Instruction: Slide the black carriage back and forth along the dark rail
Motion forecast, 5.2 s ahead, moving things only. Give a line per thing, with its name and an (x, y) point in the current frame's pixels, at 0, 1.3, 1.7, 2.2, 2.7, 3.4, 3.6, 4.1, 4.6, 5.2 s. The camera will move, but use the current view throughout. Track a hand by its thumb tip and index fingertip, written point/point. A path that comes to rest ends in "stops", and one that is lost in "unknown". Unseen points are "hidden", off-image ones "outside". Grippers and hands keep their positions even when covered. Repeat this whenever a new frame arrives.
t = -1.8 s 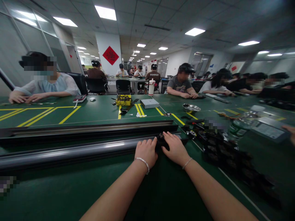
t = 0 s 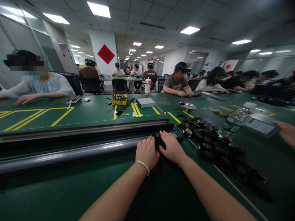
right hand: (161, 146)/(158, 135) (162, 144)/(159, 135) (162, 144)/(159, 135) (161, 141)/(159, 135) (161, 140)/(160, 134) stops

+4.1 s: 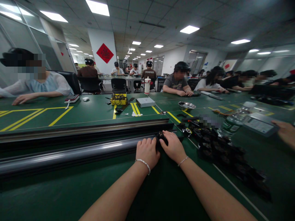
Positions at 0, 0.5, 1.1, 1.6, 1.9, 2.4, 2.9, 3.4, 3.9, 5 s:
right hand: (162, 140)/(161, 135) (162, 139)/(162, 134) (162, 139)/(163, 134) (161, 137)/(164, 138) (161, 137)/(166, 140) stops

